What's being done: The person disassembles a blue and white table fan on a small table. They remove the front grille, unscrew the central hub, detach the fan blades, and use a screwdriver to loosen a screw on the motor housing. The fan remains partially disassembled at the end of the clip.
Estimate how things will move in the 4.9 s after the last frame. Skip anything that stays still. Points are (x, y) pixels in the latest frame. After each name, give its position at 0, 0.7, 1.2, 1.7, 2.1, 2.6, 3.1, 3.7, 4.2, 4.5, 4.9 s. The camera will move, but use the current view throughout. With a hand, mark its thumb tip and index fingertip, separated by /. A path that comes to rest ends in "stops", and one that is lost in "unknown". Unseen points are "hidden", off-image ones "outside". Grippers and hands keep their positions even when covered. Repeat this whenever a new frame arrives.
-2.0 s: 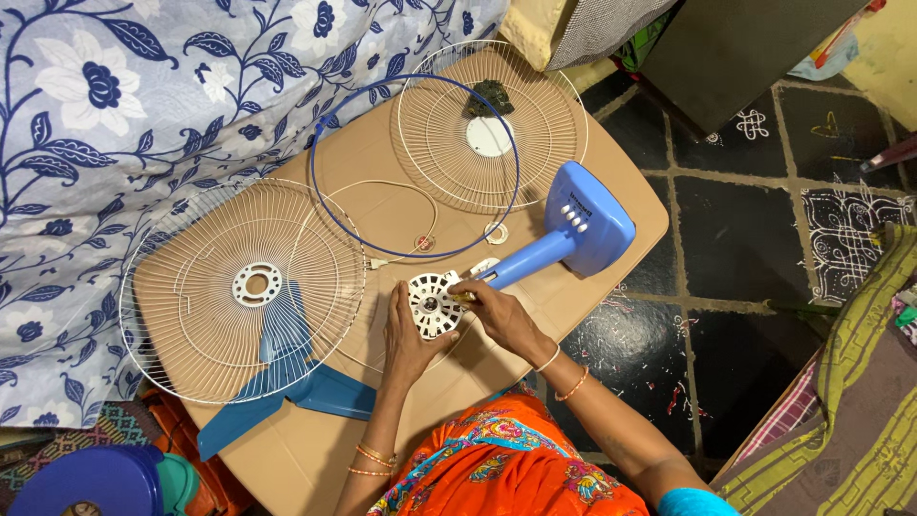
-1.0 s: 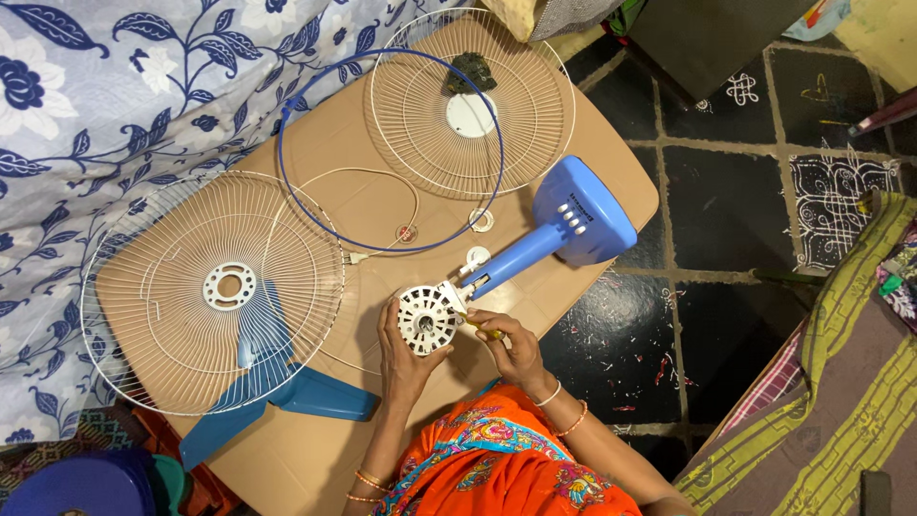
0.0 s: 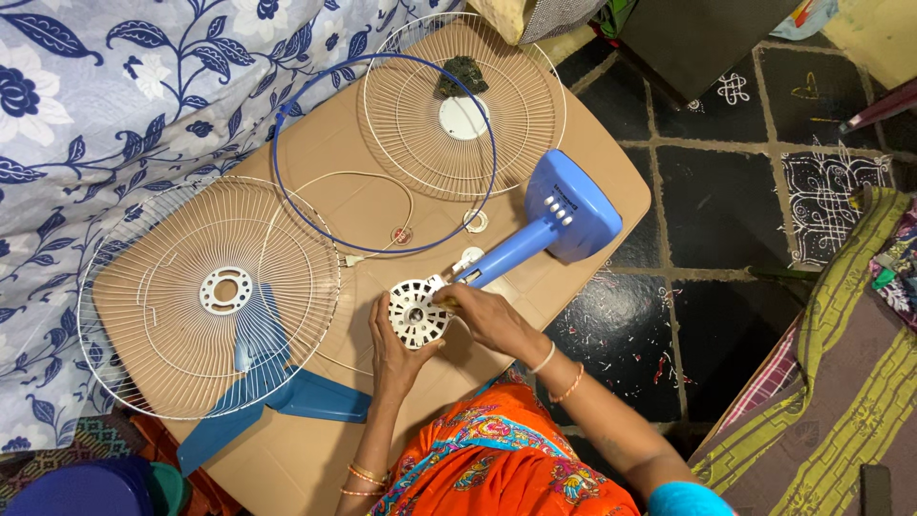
yellow-handled screwdriver: (444, 304) (420, 272) (416, 280) (413, 288) (410, 295) (422, 280) (428, 275) (434, 273) (456, 278) (441, 279) (442, 283)
left hand: (441, 345)/(384, 293) (439, 338)/(378, 277) (437, 332)/(374, 275) (436, 335)/(375, 275) (422, 301)/(402, 283) (424, 291)/(414, 277) (435, 317)/(401, 267) (434, 319)/(410, 277) (434, 323)/(386, 270) (437, 327)/(379, 282) (442, 334)/(387, 290)
right hand: (452, 313)/(442, 297) (426, 288)/(427, 283) (415, 295)/(405, 288) (427, 285)/(428, 279) (408, 303)/(411, 281) (429, 285)/(408, 269) (432, 283)/(420, 268) (432, 284)/(430, 270) (450, 285)/(459, 271) (439, 289)/(434, 274) (442, 289)/(434, 279)

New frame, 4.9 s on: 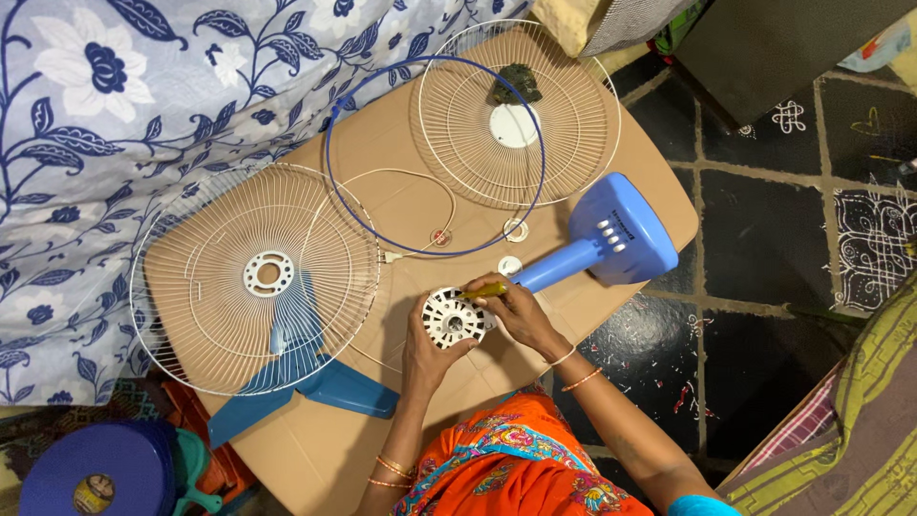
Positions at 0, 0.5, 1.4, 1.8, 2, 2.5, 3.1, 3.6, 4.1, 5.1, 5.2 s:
yellow-handled screwdriver: (480, 292) (481, 302) (447, 289) (439, 281) (443, 275) (463, 281) (453, 280) (438, 280) (443, 283) (436, 278) (431, 279)
left hand: (474, 343)/(424, 294) (474, 343)/(425, 296) (468, 335)/(420, 292) (470, 335)/(422, 291) (468, 342)/(416, 289) (437, 313)/(425, 279) (453, 280)/(454, 266) (452, 288)/(446, 266) (445, 288)/(456, 268) (448, 286)/(443, 268) (442, 285)/(437, 266)
right hand: (479, 299)/(472, 288) (479, 307)/(467, 298) (450, 297)/(449, 287) (436, 295)/(449, 283) (443, 289)/(443, 276) (459, 293)/(456, 288) (451, 303)/(448, 286) (444, 300)/(437, 275) (447, 296)/(437, 289) (438, 294)/(440, 280) (434, 297)/(436, 283)

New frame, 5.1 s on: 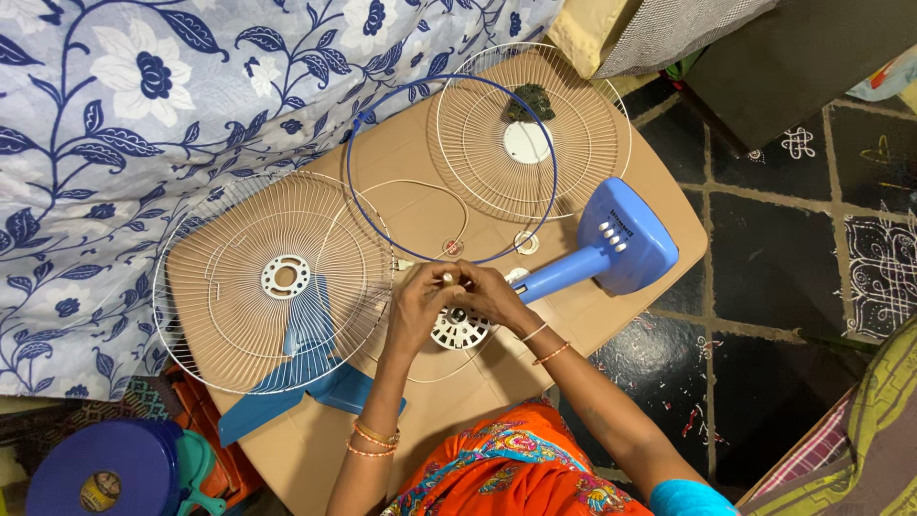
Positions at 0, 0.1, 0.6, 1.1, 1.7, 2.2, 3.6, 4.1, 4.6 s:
yellow-handled screwdriver: (447, 281) (442, 282) (424, 306) (423, 307) (429, 310) (433, 317) (440, 307) (431, 306) (444, 306)
left hand: (459, 287)/(454, 270) (453, 287)/(449, 268) (425, 309)/(424, 287) (426, 310)/(425, 289) (440, 316)/(427, 303) (444, 324)/(437, 308) (434, 318)/(443, 298) (449, 316)/(435, 295) (435, 311)/(437, 295)
right hand: (448, 297)/(450, 284) (444, 300)/(446, 286) (470, 289)/(458, 275) (490, 305)/(479, 296) (466, 337)/(455, 324) (439, 332)/(435, 307) (447, 325)/(444, 300) (436, 316)/(440, 297) (440, 316)/(438, 297)

